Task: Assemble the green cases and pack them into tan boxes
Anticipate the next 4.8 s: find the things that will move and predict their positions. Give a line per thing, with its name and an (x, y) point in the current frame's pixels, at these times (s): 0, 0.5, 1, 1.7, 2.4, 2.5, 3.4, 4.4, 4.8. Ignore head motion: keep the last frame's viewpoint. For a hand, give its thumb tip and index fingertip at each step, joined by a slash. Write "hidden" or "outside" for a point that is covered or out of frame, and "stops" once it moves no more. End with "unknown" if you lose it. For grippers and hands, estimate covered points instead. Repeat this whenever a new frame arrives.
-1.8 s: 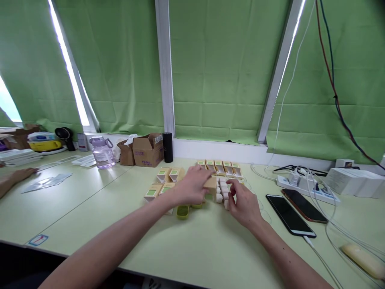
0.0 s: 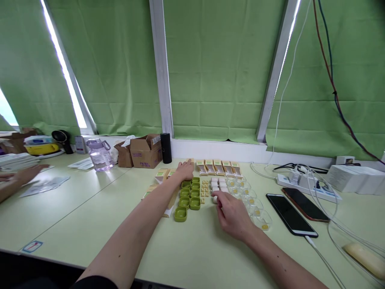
green case shell: (180, 214) (180, 214) (180, 214) (180, 214) (181, 216) (181, 215) (211, 195) (214, 192) (213, 189)
left hand: (190, 177)/(193, 170) (188, 176)/(192, 170) (185, 157)/(187, 156) (180, 199)/(183, 199) (174, 219)/(173, 223) (175, 219)/(172, 225) (200, 205)/(205, 206) (207, 197)/(211, 189) (208, 193)/(208, 185)
right hand: (221, 207)/(213, 197) (220, 211)/(209, 200) (219, 213)/(208, 205) (209, 225)/(202, 223) (210, 225)/(203, 223) (210, 225)/(203, 223) (216, 204)/(215, 189) (219, 198)/(219, 185) (218, 198)/(217, 183)

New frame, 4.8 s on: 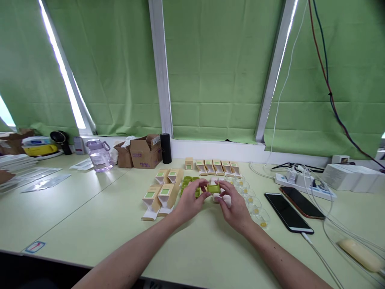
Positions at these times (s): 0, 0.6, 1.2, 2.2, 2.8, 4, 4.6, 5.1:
green case shell: (214, 189) (213, 191) (215, 193) (202, 180) (202, 180) (204, 183) (208, 186) (209, 188)
small yellow plastic clip: hidden hidden hidden hidden (203, 200) (219, 187) (224, 184) (220, 188)
left hand: (208, 192)/(208, 184) (207, 186)/(207, 197) (205, 198)/(217, 186) (205, 187)/(200, 174) (203, 187)/(200, 175) (205, 190)/(201, 177) (209, 194)/(205, 180) (212, 197)/(207, 183)
right hand: (219, 197)/(217, 183) (216, 198)/(214, 185) (216, 199)/(214, 186) (210, 215)/(202, 208) (210, 213)/(203, 207) (223, 190)/(219, 187) (227, 182)/(224, 186) (221, 190)/(221, 186)

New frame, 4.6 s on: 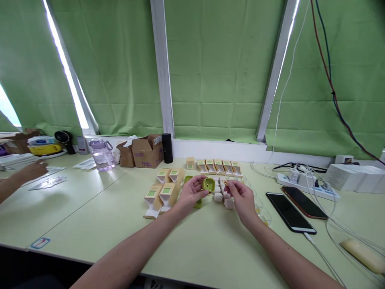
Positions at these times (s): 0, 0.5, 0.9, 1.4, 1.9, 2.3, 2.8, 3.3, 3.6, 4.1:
green case shell: (209, 185) (211, 187) (213, 190) (214, 192) (214, 192) (215, 194) (212, 189) (216, 190) stops
small yellow plastic clip: (226, 183) (221, 187) (216, 189) (217, 192) (217, 192) (215, 191) (214, 189) hidden hidden hidden
left hand: (211, 192)/(206, 179) (214, 195)/(208, 181) (217, 200)/(212, 185) (217, 202)/(214, 186) (217, 203)/(215, 186) (218, 204)/(216, 188) (214, 198)/(212, 184) (214, 195)/(212, 184) (210, 191)/(212, 192) (213, 192)/(212, 193)
right hand: (228, 181)/(225, 185) (222, 189)/(222, 185) (223, 192)/(217, 189) (221, 193)/(218, 192) (221, 194)/(217, 194) (220, 194)/(217, 196) (222, 198)/(217, 188) (221, 196)/(217, 183) (222, 195)/(219, 183) (220, 197)/(217, 186)

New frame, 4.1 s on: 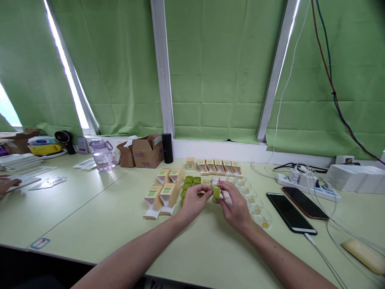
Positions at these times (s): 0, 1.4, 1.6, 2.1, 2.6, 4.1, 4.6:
left hand: (213, 192)/(213, 194) (215, 191)/(211, 194) (215, 191)/(211, 195) (215, 191)/(211, 194) (215, 190)/(210, 194) (212, 197)/(215, 185) (212, 196)/(215, 184)

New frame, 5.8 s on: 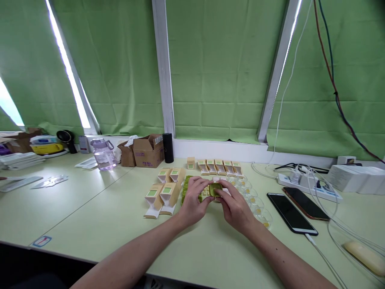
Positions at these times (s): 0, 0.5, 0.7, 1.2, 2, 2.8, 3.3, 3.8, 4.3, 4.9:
green case shell: (215, 190) (214, 187) (214, 187) (215, 191) (213, 190) (207, 182) (205, 180) (206, 182) (209, 184) (211, 187)
small yellow plastic clip: (215, 191) (215, 191) (214, 191) (213, 191) hidden (207, 183) (205, 181) hidden hidden hidden
white rounded insert: hidden (228, 204) hidden hidden hidden (228, 203) (222, 195) (225, 186) (226, 187) (222, 187)
left hand: (213, 196)/(215, 183) (211, 190)/(211, 184) (211, 187)/(211, 188) (209, 186)/(211, 190) (211, 196)/(215, 185) (210, 190)/(206, 176) (208, 187)/(205, 175) (206, 185)/(207, 176) (209, 186)/(207, 180) (210, 185)/(210, 180)
right hand: (222, 197)/(213, 190) (221, 198)/(219, 182) (222, 198)/(217, 184) (220, 197)/(216, 184) (223, 193)/(220, 181) (233, 206)/(230, 200) (225, 199)/(224, 194) (227, 189)/(224, 183) (226, 191)/(225, 183) (224, 188)/(222, 184)

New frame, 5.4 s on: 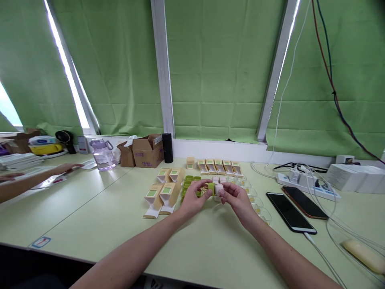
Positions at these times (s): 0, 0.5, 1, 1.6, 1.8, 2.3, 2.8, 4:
left hand: (213, 190)/(212, 182) (215, 193)/(213, 184) (217, 199)/(214, 185) (212, 195)/(213, 180) (211, 195)/(214, 179) (212, 189)/(212, 175) (215, 192)/(218, 182) (219, 196)/(216, 183)

